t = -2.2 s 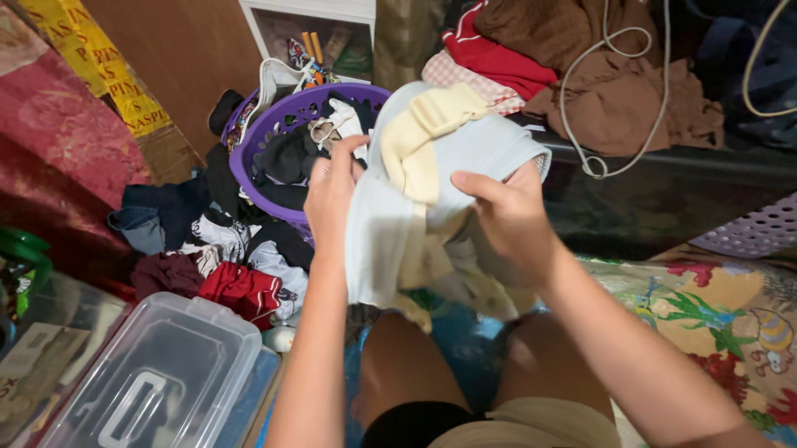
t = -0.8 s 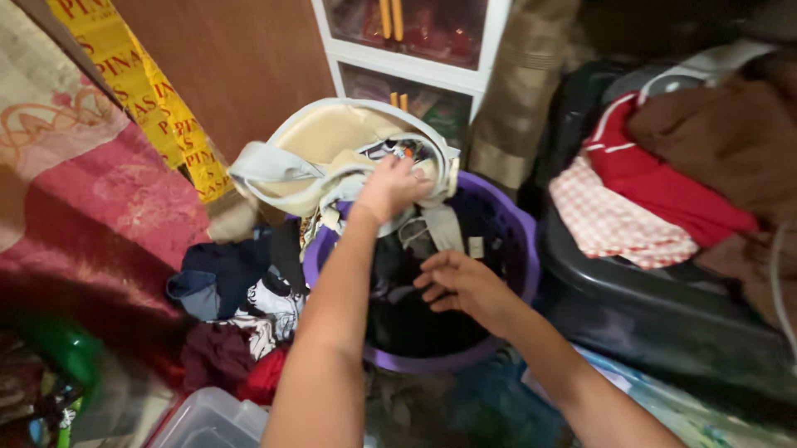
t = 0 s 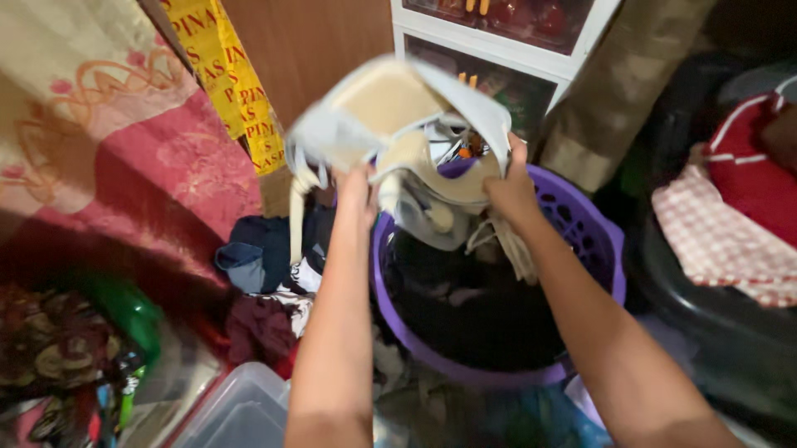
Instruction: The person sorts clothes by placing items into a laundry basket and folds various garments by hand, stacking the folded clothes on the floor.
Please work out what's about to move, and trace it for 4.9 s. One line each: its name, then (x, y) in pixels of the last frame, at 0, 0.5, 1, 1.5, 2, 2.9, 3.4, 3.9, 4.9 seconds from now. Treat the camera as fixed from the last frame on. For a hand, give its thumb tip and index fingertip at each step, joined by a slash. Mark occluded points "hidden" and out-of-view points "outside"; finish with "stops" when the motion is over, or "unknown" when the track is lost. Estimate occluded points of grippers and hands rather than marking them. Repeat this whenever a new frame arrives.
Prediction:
light blue and cream baby carrier: (398, 137) (414, 116) (403, 126) stops
small black garment: (319, 234) (319, 234) (329, 238) (321, 274) (321, 274) (336, 307) outside outside outside
left hand: (372, 167)/(353, 145) (324, 140)/(334, 151) (342, 251)/(335, 249) (336, 350)/(320, 315) (321, 364)/(284, 324) (318, 348)/(287, 321) outside/(407, 417) outside outside
right hand: (492, 184)/(514, 136) (498, 129)/(540, 110) (479, 215)/(493, 189) (365, 382)/(342, 352) (374, 355)/(372, 300) (376, 288)/(377, 282) outside/(599, 428) outside outside

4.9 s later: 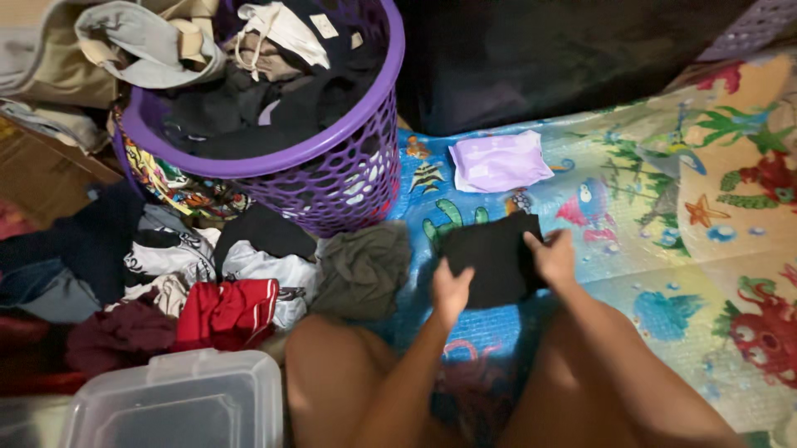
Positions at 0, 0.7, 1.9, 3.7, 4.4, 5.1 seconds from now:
small black garment: (491, 259) (460, 327) stops
gray T-shirt: (364, 268) (359, 276) (479, 249) (548, 180) (487, 244) (459, 265)
left hand: (472, 268)/(452, 257) (377, 280)/(368, 268) (329, 226)/(334, 228) (427, 281)/(431, 273) (418, 276)/(406, 284) (441, 292)/(441, 285)
right hand: (526, 236)/(544, 236) (528, 256)/(523, 252) (629, 179)/(601, 191) unknown

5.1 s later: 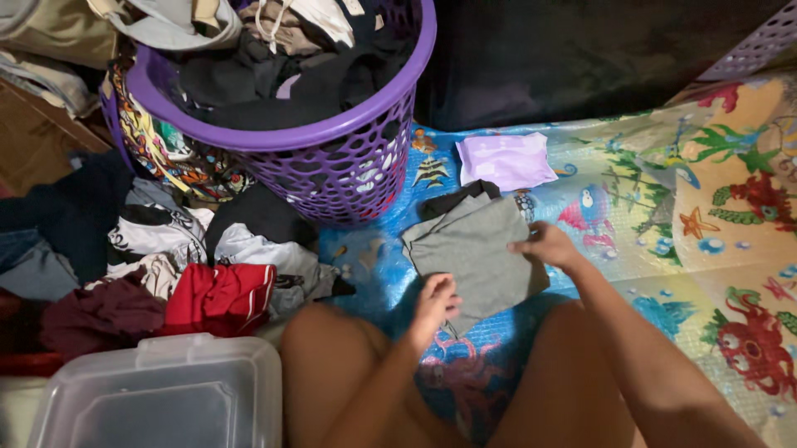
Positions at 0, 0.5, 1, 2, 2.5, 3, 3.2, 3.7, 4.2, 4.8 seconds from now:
gray T-shirt: (476, 255) (452, 268) (477, 235) (443, 201) stops
red polo shirt with white trim: (220, 299) (220, 299) (220, 299) (237, 283) (353, 221) (501, 230) (519, 177) (532, 194) (496, 255) (496, 267)
left hand: (450, 283)/(448, 276) (426, 259)/(435, 247) (445, 260)/(433, 249) (198, 270)/(197, 267) (319, 180)/(314, 143) (457, 156)/(464, 105) (366, 148)/(393, 127) (389, 239)/(434, 247) (431, 252)/(445, 255) (465, 281)/(453, 265)
right hand: (510, 247)/(528, 230) (478, 301)/(459, 286) (505, 324)/(483, 293) (363, 276)/(355, 227) (427, 210)/(434, 174) (550, 180)/(561, 143) (553, 103)/(565, 45) (599, 96)/(618, 90) (513, 264)/(502, 236) (553, 266)/(518, 281)

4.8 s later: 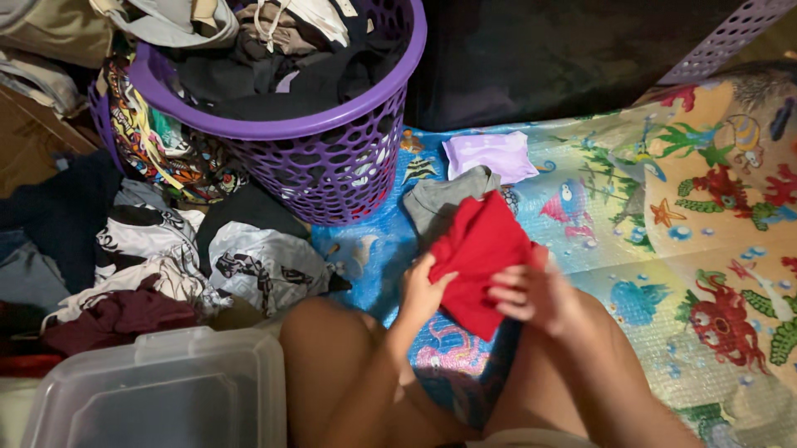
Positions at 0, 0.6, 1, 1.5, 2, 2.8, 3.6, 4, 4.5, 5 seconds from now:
red polo shirt with white trim: (483, 259) (509, 182) (474, 219) (472, 218) (479, 226) (422, 217) stops
light gray shirt with geometric print: (265, 266) (265, 266) (265, 266) (265, 266) (265, 266) (289, 260) (461, 208) (449, 247) (533, 162) (522, 174)
left hand: (455, 272)/(442, 258) (436, 192)/(452, 189) (447, 240)/(430, 241) (433, 238)/(421, 232) (348, 256)/(340, 244) (287, 240)/(282, 238) (419, 216)/(430, 215) (427, 234)/(414, 194) (534, 152)/(532, 103) (528, 139)/(524, 95)
right hand: (536, 254)/(504, 272) (556, 220)/(530, 209) (513, 256)/(511, 259) (518, 242)/(530, 239) (443, 244)/(463, 200) (402, 265)/(405, 228) (485, 191)/(509, 141) (468, 238)/(458, 170) (524, 194)/(544, 125) (541, 185)/(540, 169)

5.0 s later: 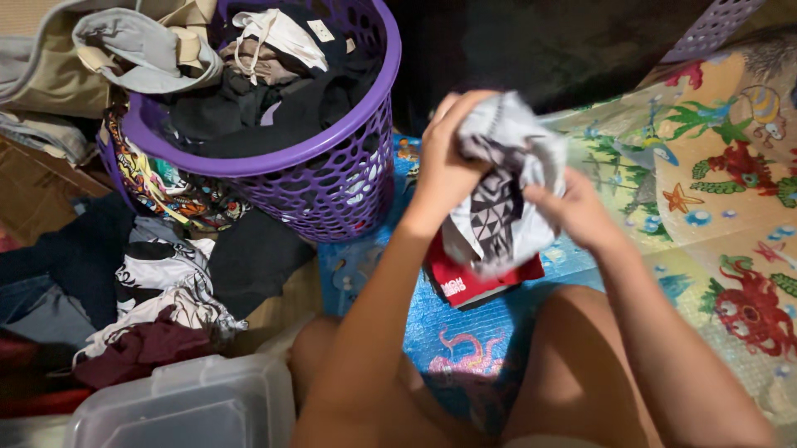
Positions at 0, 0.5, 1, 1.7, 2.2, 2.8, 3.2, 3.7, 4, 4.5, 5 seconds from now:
light gray shirt with geometric print: (504, 184) (474, 231) (472, 228) (482, 288) stops
black T-shirt: (255, 259) (255, 259) (255, 259) (248, 258) (250, 263) (386, 228) (448, 258) (460, 256) (462, 259) (464, 280) (479, 155)
left hand: (500, 154)/(489, 111) (480, 238)/(457, 202) (375, 256)/(355, 241) (209, 276)/(201, 255) (238, 257)/(216, 255) (336, 272)/(332, 249) (394, 265)/(389, 243) (400, 272)/(398, 252) (403, 274)/(402, 252) (402, 229)/(387, 211) (383, 210)/(383, 211)
right hand: (528, 192)/(527, 175) (510, 250)/(525, 226) (421, 237)/(429, 196) (307, 243)/(308, 247) (284, 253)/(275, 251) (456, 235)/(423, 208) (559, 246)/(505, 229) (532, 230)/(501, 230) (529, 239)/(502, 230) (502, 278)/(497, 244) (523, 204)/(520, 182)

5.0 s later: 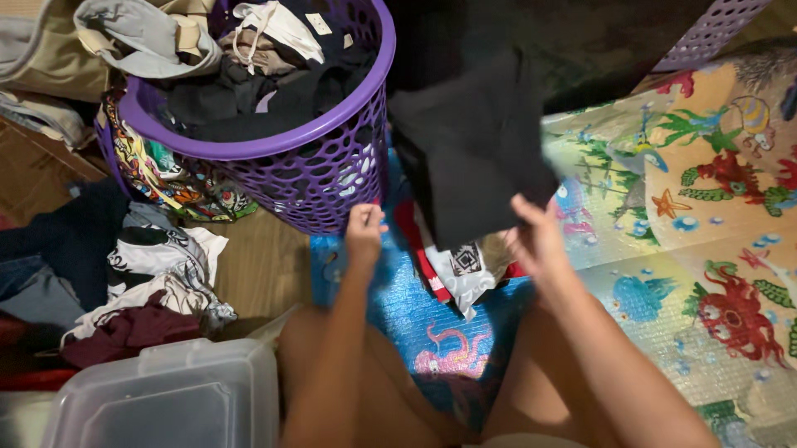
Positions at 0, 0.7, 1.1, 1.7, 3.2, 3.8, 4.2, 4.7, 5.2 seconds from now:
black T-shirt: (473, 156) (471, 209) (470, 220) (474, 212) (493, 204) (493, 204) (493, 204) hidden hidden
maroon garment: (131, 333) (131, 333) (131, 333) (131, 333) (291, 277) (424, 281) (446, 285) (460, 257) (464, 241)
cream garment: (149, 296) (149, 296) (149, 296) (149, 296) (249, 197) (360, 227) (315, 342) stops
left hand: (378, 207)/(378, 208) (454, 222)/(422, 215) (455, 249)/(432, 248) (276, 249)/(255, 239) (265, 219)/(255, 211) (375, 238)/(361, 217) (370, 244)/(369, 208) (426, 222)/(420, 205) (427, 203)/(415, 193)
right hand: (514, 204)/(512, 182) (510, 222)/(513, 218) (512, 229)/(531, 209) (395, 244)/(398, 205) (330, 271)/(330, 227) (454, 222)/(460, 206) (459, 221)/(468, 200) (491, 163)/(480, 153) (551, 168)/(512, 169)

